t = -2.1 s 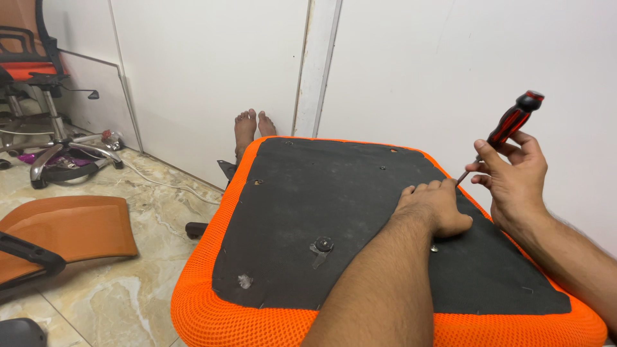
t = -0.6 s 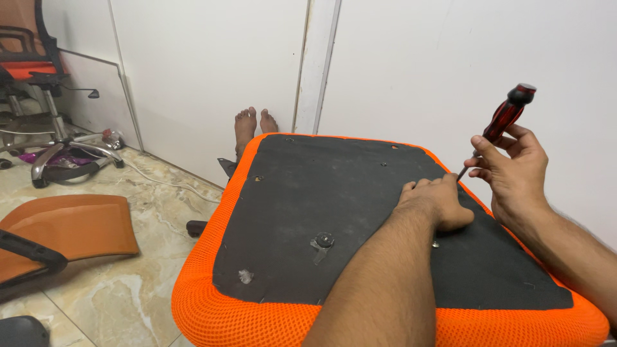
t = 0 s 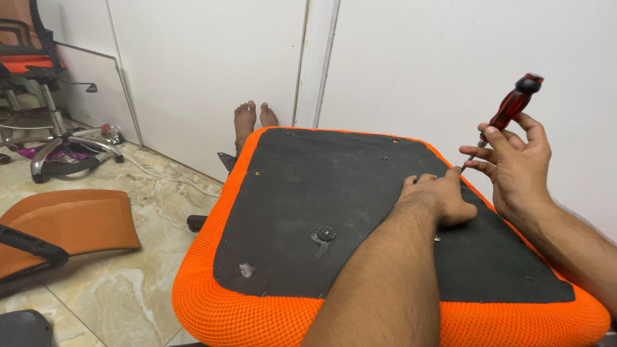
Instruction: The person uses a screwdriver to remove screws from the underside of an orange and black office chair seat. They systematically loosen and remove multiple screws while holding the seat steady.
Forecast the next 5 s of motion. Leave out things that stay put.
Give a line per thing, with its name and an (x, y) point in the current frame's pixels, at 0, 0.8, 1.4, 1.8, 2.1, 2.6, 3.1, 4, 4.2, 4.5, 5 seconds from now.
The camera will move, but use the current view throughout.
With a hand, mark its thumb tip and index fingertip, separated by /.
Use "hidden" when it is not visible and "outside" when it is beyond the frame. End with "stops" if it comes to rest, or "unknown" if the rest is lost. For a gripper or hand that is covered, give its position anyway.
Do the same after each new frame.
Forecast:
red and black screwdriver: (504, 116) (545, 140) (506, 166) (505, 165) (483, 170) (486, 172) (481, 172) (463, 175) (462, 177) (458, 180) (457, 178)
left hand: (462, 216)/(454, 169) (454, 202)/(449, 172) (458, 187)/(451, 178) (456, 186)/(442, 177) (452, 183)/(443, 174) (455, 185)/(443, 180) (454, 192)/(450, 181) (457, 201)/(441, 176) (457, 201)/(439, 174) (457, 205)/(435, 172) (437, 210)/(417, 177)
right hand: (489, 131)/(508, 116) (516, 133)/(538, 125) (481, 155)/(479, 153) (478, 153)/(476, 153) (457, 175)/(453, 166) (461, 179)/(456, 168) (459, 180)/(453, 171) (450, 179)/(448, 172) stops

